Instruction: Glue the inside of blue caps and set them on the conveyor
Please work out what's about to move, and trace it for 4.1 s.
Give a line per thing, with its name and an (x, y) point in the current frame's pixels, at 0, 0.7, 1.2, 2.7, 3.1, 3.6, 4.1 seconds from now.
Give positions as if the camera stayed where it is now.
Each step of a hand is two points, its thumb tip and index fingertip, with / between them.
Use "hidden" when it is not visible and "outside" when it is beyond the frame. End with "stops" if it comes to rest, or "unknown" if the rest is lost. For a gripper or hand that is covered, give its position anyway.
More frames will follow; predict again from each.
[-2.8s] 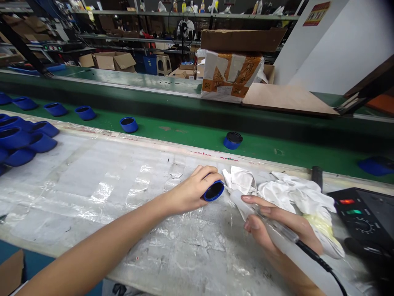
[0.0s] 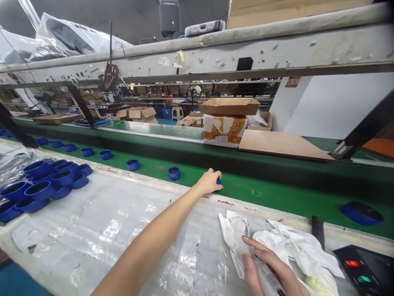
blue cap: (219, 181) (199, 225) (197, 224) (194, 228) stops
translucent glue dispenser with cable: hidden (266, 282) (262, 285) hidden (252, 295) (257, 291) (263, 291)
left hand: (227, 188)/(221, 179) (207, 214)/(213, 217) (207, 214)/(213, 217) (210, 220)/(215, 222) stops

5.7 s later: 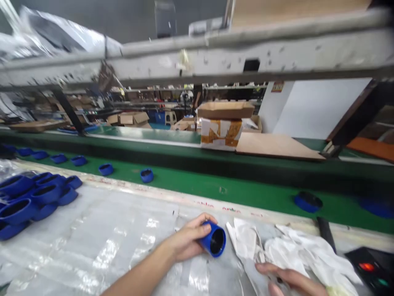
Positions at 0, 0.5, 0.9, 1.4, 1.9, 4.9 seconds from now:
blue cap: (214, 239) (182, 174) (182, 179) stops
blue cap: (308, 201) (308, 201) (308, 201) (308, 201) (308, 201) (222, 242)
translucent glue dispenser with cable: hidden hidden hidden (317, 271) (333, 281) (288, 294)
white cloth rag: (283, 251) (283, 251) (283, 251) (271, 248) (276, 252) (277, 248)
left hand: (210, 228)/(212, 223) (186, 172)/(181, 170) (225, 217)/(221, 203) (244, 239)/(248, 240) (252, 244)/(255, 247) (227, 258)/(235, 238)

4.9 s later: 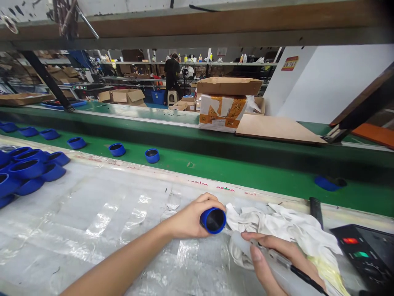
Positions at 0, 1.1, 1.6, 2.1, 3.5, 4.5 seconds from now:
translucent glue dispenser with cable: (276, 269) hidden hidden (259, 280) (279, 274) (286, 278)
left hand: (217, 234)/(227, 216) (213, 235)/(229, 221) (209, 234)/(231, 223) (214, 233)/(230, 225) (212, 235)/(231, 222) (212, 234)/(231, 222)

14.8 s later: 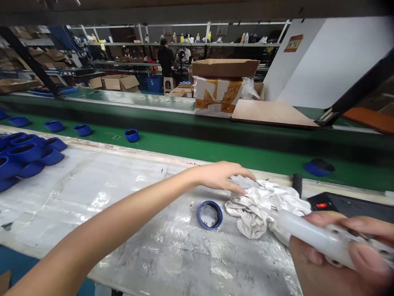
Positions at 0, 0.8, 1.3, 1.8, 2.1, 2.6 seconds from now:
translucent glue dispenser with cable: hidden hidden (315, 222) (338, 231) (307, 247) (226, 253)
white cloth rag: (265, 204) (252, 191) (200, 185) (209, 185) (210, 184) (206, 185)
left hand: (244, 195)/(256, 187) (236, 186)/(232, 183) (207, 201)/(200, 198) (203, 212)/(203, 206) (195, 206)/(205, 211) (202, 210)/(198, 202)

